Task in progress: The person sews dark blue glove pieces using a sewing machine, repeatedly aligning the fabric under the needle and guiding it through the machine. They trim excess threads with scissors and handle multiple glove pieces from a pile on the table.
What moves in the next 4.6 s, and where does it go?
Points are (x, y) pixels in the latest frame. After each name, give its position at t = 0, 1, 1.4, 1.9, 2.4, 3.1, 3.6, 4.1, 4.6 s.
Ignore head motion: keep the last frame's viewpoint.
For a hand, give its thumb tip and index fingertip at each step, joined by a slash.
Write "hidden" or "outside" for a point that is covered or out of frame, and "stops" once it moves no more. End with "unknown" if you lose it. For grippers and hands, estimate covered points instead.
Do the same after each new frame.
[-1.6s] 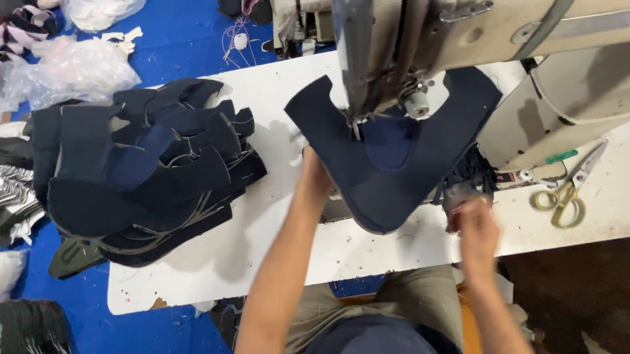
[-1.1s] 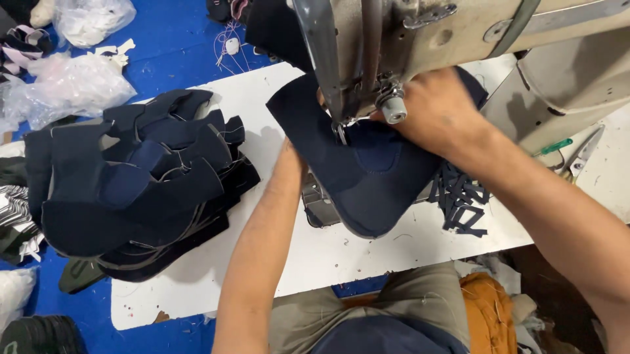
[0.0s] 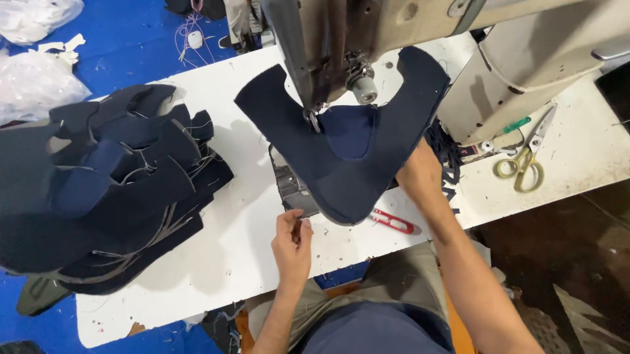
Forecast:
navy U-shaped fabric piece with blue patch: (346, 152) (346, 152) (346, 152) (346, 152) (336, 141) (335, 145) (333, 144) (343, 135) (350, 148)
small navy fabric strip: hidden (351, 225) (345, 225) (287, 204) (310, 141) (309, 139) hidden hidden hidden
left hand: (306, 220)/(300, 214) (342, 229)/(340, 224) (337, 228)/(335, 221) (290, 210)/(291, 205) (305, 143)/(304, 143) (307, 142)/(297, 141) (301, 137)/(282, 129) (301, 127)/(283, 117) (288, 173)/(277, 159)
right hand: (396, 155)/(399, 139) (356, 224)/(354, 228) (352, 229)/(352, 223) (407, 173)/(403, 167) (328, 162)/(320, 149) (329, 165)/(314, 141) (329, 160)/(314, 135) unknown

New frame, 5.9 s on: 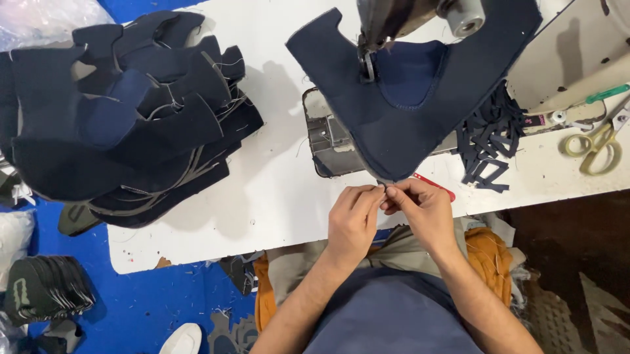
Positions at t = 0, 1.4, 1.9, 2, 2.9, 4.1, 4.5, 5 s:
navy U-shaped fabric piece with blue patch: (404, 103) (388, 90) (385, 92) (386, 93) (396, 85) (397, 95) stops
small navy fabric strip: (384, 188) (364, 87) (363, 87) (363, 88) hidden hidden hidden hidden
left hand: (378, 196)/(380, 188) (358, 96)/(357, 95) (357, 93)/(354, 95) (358, 94)/(349, 93) (352, 73)/(330, 58) (333, 196)/(328, 188) (363, 197)/(363, 192) (366, 197)/(362, 192)
right hand: (393, 189)/(387, 192) (385, 112)/(387, 100) (382, 115)/(374, 91) (384, 116)/(375, 92) (582, 61)/(582, 27) (445, 145)/(446, 135) (390, 198)/(391, 194) (385, 194)/(383, 191)

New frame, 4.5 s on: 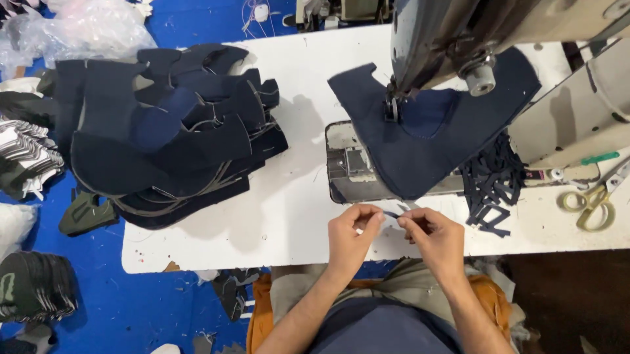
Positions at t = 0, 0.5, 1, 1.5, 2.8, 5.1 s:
navy U-shaped fabric piece with blue patch: (419, 131) (419, 131) (419, 131) (419, 131) (406, 118) (434, 105)
small navy fabric strip: (391, 214) (391, 210) (393, 208) (391, 217) (389, 118) hidden
left hand: (380, 215)/(380, 211) (384, 214)/(381, 208) (390, 212)/(387, 203) (380, 218)/(382, 214) (381, 123)/(363, 110) (381, 102)/(380, 96)
right hand: (403, 219)/(404, 216) (399, 215)/(397, 213) (401, 212)/(398, 208) (409, 216)/(408, 209) (401, 142)/(397, 120) unknown

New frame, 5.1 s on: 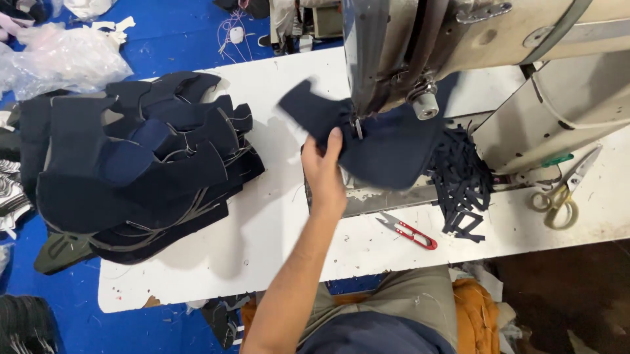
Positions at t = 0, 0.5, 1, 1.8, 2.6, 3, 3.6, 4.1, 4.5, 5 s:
navy U-shaped fabric piece with blue patch: (389, 136) (324, 106) (334, 135) stops
navy U-shaped fabric piece with blue patch: (122, 175) (122, 175) (123, 185) (364, 236) (347, 241) (340, 242) (357, 216) (391, 166) (295, 248) (310, 243)
left hand: (341, 133)/(341, 127) (324, 111)/(321, 115) (136, 146)/(80, 150) (325, 230)/(318, 209) (309, 227)/(309, 219) (300, 229)/(301, 220) (324, 194)/(321, 190) (348, 146)/(348, 142) (257, 242)/(247, 238) (341, 259)/(330, 221)

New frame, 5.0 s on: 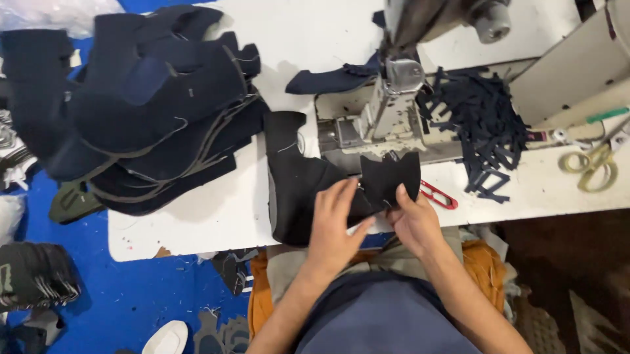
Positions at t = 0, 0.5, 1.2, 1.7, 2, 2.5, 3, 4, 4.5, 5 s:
navy U-shaped fabric piece with blue patch: (330, 202) (339, 193) (351, 220) (351, 215) (354, 221) (364, 224) (366, 225) (357, 225) stops
left hand: (364, 219)/(354, 178) (384, 191)/(379, 145) (370, 185)/(360, 177) (335, 200)/(325, 194) (355, 191)/(358, 180) (384, 203)/(397, 185) (386, 197)/(398, 178) (378, 201)/(390, 184) (376, 203)/(384, 183) (376, 201)/(383, 183)
right hand: (404, 187)/(391, 182) (389, 205)/(391, 189) (384, 199)/(390, 178) (386, 192)/(381, 175) (398, 181)/(389, 166) (420, 191)/(408, 165) (418, 189)/(406, 172) (413, 178)/(400, 176) (415, 180)/(402, 174) (418, 181)/(402, 175)

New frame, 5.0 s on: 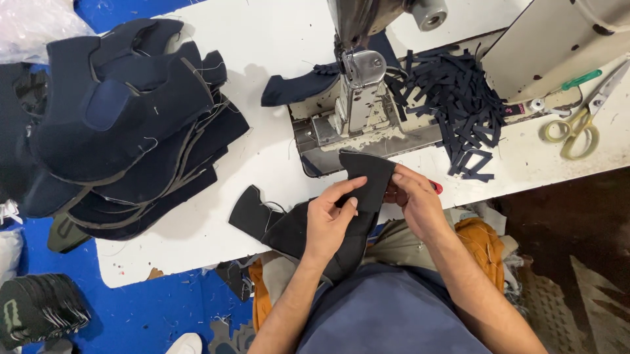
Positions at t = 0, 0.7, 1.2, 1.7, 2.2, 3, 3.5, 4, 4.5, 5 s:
left hand: (355, 200)/(360, 181) (352, 195)/(323, 171) (337, 176)/(332, 169) (349, 213)/(341, 197) (358, 204)/(348, 196) (366, 228)/(368, 221) (370, 225)/(368, 217) (372, 226)/(370, 214) (367, 216)/(367, 208) (362, 210)/(346, 206)
right hand: (397, 175)/(381, 171) (386, 174)/(379, 175) (383, 171)/(375, 172) (384, 168)/(377, 170) (387, 166)/(377, 165) (368, 185)/(370, 172) (368, 182)/(371, 172) (365, 195)/(372, 175) (366, 192)/(368, 174) (371, 207)/(371, 177)

